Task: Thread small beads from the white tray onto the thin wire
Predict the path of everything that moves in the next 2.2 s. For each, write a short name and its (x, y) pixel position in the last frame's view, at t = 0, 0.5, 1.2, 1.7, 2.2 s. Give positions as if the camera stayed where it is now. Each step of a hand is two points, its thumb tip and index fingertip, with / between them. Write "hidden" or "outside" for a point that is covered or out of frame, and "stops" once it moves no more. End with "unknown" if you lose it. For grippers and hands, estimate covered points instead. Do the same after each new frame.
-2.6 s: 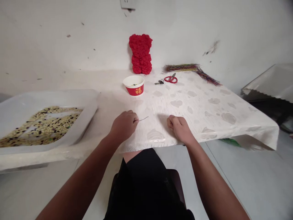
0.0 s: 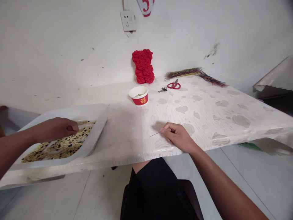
short thin wire: (156, 134) (155, 133) (154, 132) (147, 131) (146, 135)
right hand: (160, 129)/(167, 137) (160, 128)/(170, 138) (158, 127)/(167, 137) (153, 129)/(155, 134) (152, 134)/(155, 137)

